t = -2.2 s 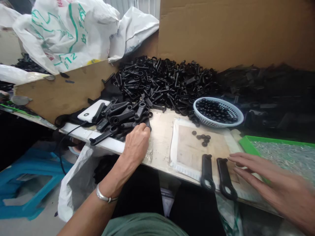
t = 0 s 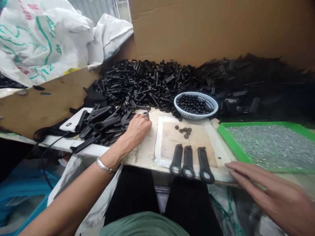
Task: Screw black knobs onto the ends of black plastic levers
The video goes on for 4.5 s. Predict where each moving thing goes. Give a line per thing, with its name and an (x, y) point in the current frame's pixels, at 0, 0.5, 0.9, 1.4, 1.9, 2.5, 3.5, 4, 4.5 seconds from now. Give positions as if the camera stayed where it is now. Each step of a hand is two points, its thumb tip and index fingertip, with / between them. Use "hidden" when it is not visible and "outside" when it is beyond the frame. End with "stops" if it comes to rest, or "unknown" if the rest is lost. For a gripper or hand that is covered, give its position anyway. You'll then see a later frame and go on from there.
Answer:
black plastic lever: (147, 116) (152, 130) (157, 143) (164, 162) (165, 143) (164, 154) stops
small round black knob: hidden hidden hidden hidden hidden (201, 132) (207, 148) stops
left hand: (147, 123)/(148, 129) (161, 133)/(161, 139) (168, 138)/(167, 145) (169, 136)/(168, 144) (188, 159)/(183, 158) (206, 180)/(212, 174) (207, 179)/(213, 171) (204, 182)/(212, 170) (204, 179)/(210, 173)
right hand: (243, 180)/(230, 170) (246, 180)/(231, 173) (240, 178)/(228, 171) (224, 159)/(215, 155) (189, 131)/(190, 134) (203, 134)/(195, 128) (211, 151)/(207, 146) (210, 151)/(206, 151) (206, 151)/(202, 141)

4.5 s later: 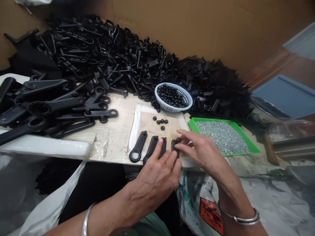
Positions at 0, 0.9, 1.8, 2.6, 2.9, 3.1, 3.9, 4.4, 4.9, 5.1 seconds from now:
small round black knob: hidden (169, 121) (173, 134) (167, 141) stops
left hand: (173, 168)/(178, 162) (173, 170)/(178, 161) (166, 170)/(171, 161) (167, 170)/(171, 161) (168, 171)/(171, 161) (167, 170)/(170, 160) (166, 169)/(170, 161) (168, 169)/(171, 161) (161, 170)/(164, 159) (150, 164)/(156, 157)
right hand: (178, 143)/(175, 133) (169, 123)/(165, 122) (172, 136)/(170, 132) (168, 142)/(170, 143) (168, 143)/(170, 144) (168, 142)/(172, 144) (169, 143)/(170, 143) (168, 141)/(165, 134) (166, 131)/(162, 129) (168, 133)/(165, 129)

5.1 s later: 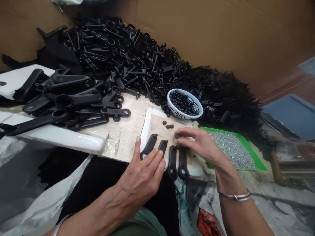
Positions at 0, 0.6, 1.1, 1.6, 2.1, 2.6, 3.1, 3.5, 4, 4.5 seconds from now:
small round black knob: (177, 136) (171, 142) (167, 142) hidden hidden hidden hidden (171, 143) (167, 143) (165, 142)
right hand: (178, 139)/(175, 134) (172, 144)/(169, 142) (173, 145)/(170, 147) (174, 146)/(169, 147) (174, 145)/(171, 149) (173, 145)/(170, 149) (169, 146)/(171, 151) (170, 145)/(168, 143) (169, 145)/(167, 141) (165, 143)/(166, 144)

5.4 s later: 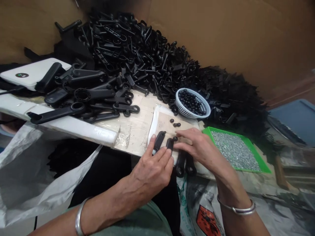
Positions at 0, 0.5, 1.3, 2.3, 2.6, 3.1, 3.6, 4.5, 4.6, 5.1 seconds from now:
small round black knob: (179, 125) (179, 125) (190, 129) (165, 135) stops
left hand: (169, 162)/(173, 159) (169, 168)/(172, 156) (158, 161)/(163, 157) (156, 162)/(162, 157) (156, 163)/(162, 157) (154, 162)/(162, 156) (156, 162)/(162, 156) (167, 164)/(173, 162) stops
right hand: (176, 142)/(176, 135) (185, 129)/(180, 124) (190, 133)/(188, 126) (168, 137)/(166, 136) (167, 137)/(167, 137) (165, 136)/(167, 138) (167, 137)/(163, 139) (176, 141)/(174, 140) (175, 141)/(174, 143) (178, 141)/(175, 140)

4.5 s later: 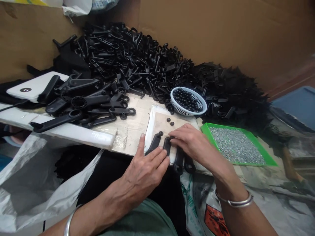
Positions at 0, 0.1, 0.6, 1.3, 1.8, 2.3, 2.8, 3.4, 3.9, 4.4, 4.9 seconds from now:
handful of small silver screws: hidden hidden hidden hidden hidden (230, 143) (210, 149) (173, 160) (173, 161) (172, 165) (172, 164)
left hand: (163, 163)/(170, 160) (164, 162)/(171, 160) (164, 160)/(171, 161) (185, 171)/(188, 166) (189, 171)/(193, 163) (190, 166)/(198, 171) (180, 150)/(196, 157) (169, 145)/(183, 148) (170, 146)/(183, 150) (169, 148)/(181, 152) (168, 148)/(181, 153)
right hand: (172, 140)/(171, 139) (172, 139)/(171, 141) (174, 140)/(172, 139) (254, 173)/(249, 166) (225, 147)/(222, 144) (231, 145)/(227, 143) (205, 162)/(197, 159) (193, 163)/(188, 157) (184, 165)/(181, 167) (206, 144)/(204, 146) (201, 144)/(198, 144)

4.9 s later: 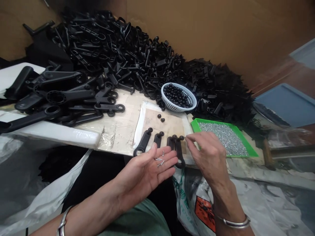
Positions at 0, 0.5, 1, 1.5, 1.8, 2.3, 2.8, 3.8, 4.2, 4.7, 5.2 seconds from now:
handful of small silver screws: (160, 161) (160, 160) (159, 165) (157, 164) (157, 163) (156, 162) (155, 160) (153, 161) (151, 159) (151, 159) (150, 156)
left hand: (156, 145)/(170, 149) (157, 144)/(170, 149) (157, 144)/(179, 150) (155, 145)/(170, 152) (154, 145)/(168, 151) (153, 144)/(168, 151) (150, 142)/(166, 147) (143, 141)/(163, 145) (141, 139)/(159, 145) (142, 138)/(160, 144) (141, 137)/(161, 142)
right hand: (189, 139)/(186, 140) (188, 143)/(185, 139) (169, 159)/(162, 157) (188, 137)/(184, 135) (183, 137)/(177, 134) (183, 140)/(174, 137) (178, 153)/(172, 149) (167, 157)/(164, 162) (168, 132)/(166, 135) (165, 132)/(166, 135) (156, 166)/(150, 166)

